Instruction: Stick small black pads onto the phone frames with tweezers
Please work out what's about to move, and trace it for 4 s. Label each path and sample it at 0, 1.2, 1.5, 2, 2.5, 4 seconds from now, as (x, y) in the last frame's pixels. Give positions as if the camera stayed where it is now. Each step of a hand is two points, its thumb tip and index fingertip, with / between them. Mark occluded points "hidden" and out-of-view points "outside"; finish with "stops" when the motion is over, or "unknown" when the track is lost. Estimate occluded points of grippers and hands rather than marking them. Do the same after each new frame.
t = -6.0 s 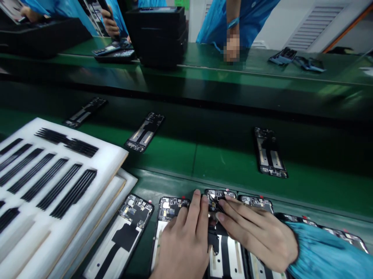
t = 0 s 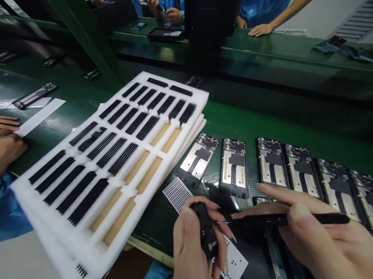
black tweezers: hidden (311, 175) (291, 181) (288, 179) (338, 221) (272, 245)
stack of black plastic parts: (205, 229) (202, 218) (215, 219) (238, 222) (262, 225) hidden
left hand: (186, 205)/(211, 209) (213, 210)/(214, 198) (228, 219)/(246, 197) (224, 219)/(246, 197) (267, 222)/(276, 220) outside/(218, 259)

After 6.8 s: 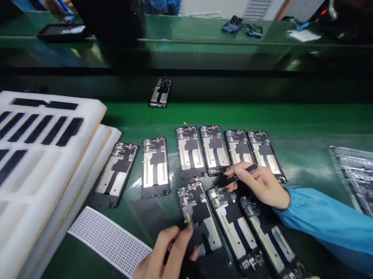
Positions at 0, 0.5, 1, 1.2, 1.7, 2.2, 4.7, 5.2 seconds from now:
black tweezers: (239, 175) (237, 179) (245, 189) (241, 178) (254, 180) (255, 179) hidden hidden
right hand: (235, 168)/(226, 178) (234, 178)/(225, 185) (237, 189)/(229, 192) (240, 175)/(230, 181) (257, 178)/(241, 181) (253, 178)/(240, 179) outside/(273, 262) unknown

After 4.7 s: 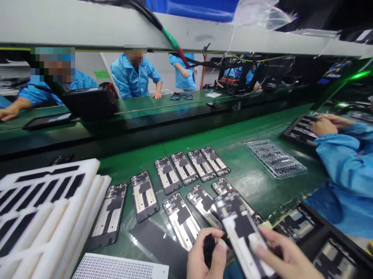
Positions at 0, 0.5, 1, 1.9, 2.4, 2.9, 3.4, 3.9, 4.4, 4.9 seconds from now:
black tweezers: hidden hidden (176, 202) (137, 215) (137, 227) (136, 234) (138, 230) (169, 228) (160, 209) (174, 179)
stack of black plastic parts: hidden hidden outside (111, 276) outside outside outside (139, 278) (150, 272) hidden
white sheet of black pads: (122, 269) (122, 269) outside outside outside outside (127, 277) (131, 275) (120, 276) (112, 269)

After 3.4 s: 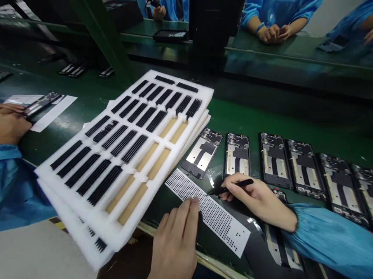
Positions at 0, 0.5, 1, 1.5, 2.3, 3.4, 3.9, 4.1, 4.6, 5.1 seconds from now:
black tweezers: (232, 187) (273, 219) (266, 190) (308, 172) (296, 172) (355, 238) (296, 175) (250, 173) (287, 218) (281, 234)
stack of black plastic parts: (221, 229) (223, 227) (225, 225) hidden hidden (274, 238) (207, 211) (210, 201) hidden hidden
white sheet of black pads: (207, 211) (206, 209) (208, 208) (212, 203) (212, 203) (212, 203) (212, 203) (212, 203) (207, 205) (206, 204)
left hand: (186, 222)/(199, 200) (215, 246)/(225, 226) (204, 222)/(223, 201) (230, 214)/(244, 197) (237, 216)/(253, 199) (285, 242)/(291, 229) (214, 210)/(210, 186) (194, 208)/(214, 189) (223, 239)/(232, 226) (229, 252)/(234, 233)
right hand: (227, 184)/(223, 192) (266, 217)/(257, 219) (260, 189)/(251, 192) (302, 167)/(293, 180) (291, 168)/(281, 180) (344, 231)/(317, 225) (294, 170)/(277, 183) (245, 169)/(239, 176) (279, 216)/(266, 213) (278, 239)/(265, 232)

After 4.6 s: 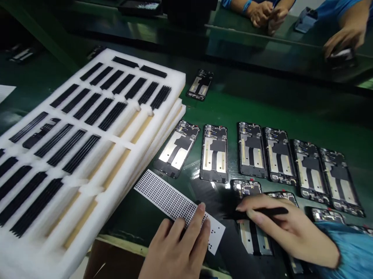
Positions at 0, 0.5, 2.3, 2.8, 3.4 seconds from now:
black tweezers: (258, 213) (252, 229) (304, 122) (301, 122) (298, 126)
white sheet of black pads: (178, 209) (179, 207) (176, 183) hidden hidden
left hand: (198, 241)/(208, 223) (203, 252)/(210, 231) (233, 189)/(250, 186) (255, 169)/(266, 167) (283, 172)/(280, 174)
right hand: (251, 211)/(239, 209) (249, 232)/(237, 230) (312, 113)/(285, 115) (303, 114)/(279, 123) (294, 124)/(285, 124)

